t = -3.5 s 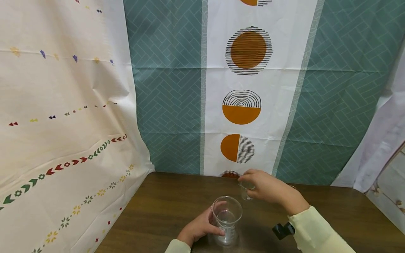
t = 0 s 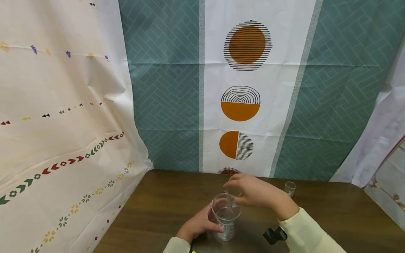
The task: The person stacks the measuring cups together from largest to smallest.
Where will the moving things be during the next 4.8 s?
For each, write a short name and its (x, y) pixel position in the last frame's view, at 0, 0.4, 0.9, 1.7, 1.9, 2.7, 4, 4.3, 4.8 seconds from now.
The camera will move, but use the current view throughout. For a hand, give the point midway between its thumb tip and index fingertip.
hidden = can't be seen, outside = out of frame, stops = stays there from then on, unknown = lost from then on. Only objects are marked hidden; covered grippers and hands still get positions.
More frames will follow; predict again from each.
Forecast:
small clear glass measuring cup: (233, 197) (231, 200) (229, 202) (228, 203) (227, 204) (226, 207) (225, 210) stops
right hand: (227, 194) (224, 196) (222, 198) (221, 201) (221, 202) (220, 206) (218, 210) stops

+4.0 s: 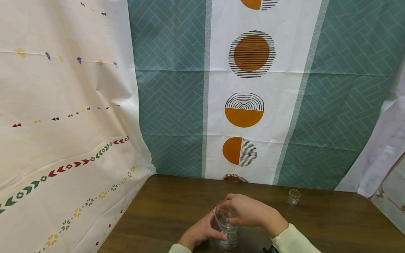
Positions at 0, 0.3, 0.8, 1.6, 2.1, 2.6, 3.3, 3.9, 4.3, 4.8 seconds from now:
small clear glass measuring cup: (228, 217) (228, 218) (228, 219) (228, 220) (228, 221) (227, 222) (227, 223) stops

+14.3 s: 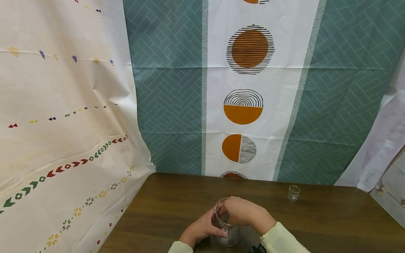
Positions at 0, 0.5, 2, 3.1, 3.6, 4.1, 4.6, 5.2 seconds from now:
right hand: (222, 224) (223, 224) (225, 220) (228, 217) (230, 215) (231, 214) (232, 214) (234, 212)

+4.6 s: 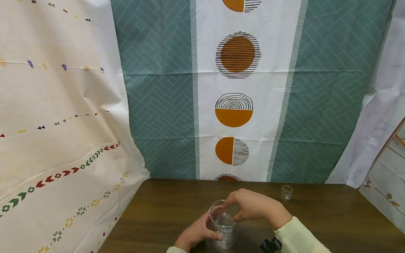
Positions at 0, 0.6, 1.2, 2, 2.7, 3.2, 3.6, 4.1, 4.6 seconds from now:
right hand: (226, 216) (228, 214) (231, 210) (241, 205) (246, 201) (249, 200) (250, 199) (251, 198) (254, 197)

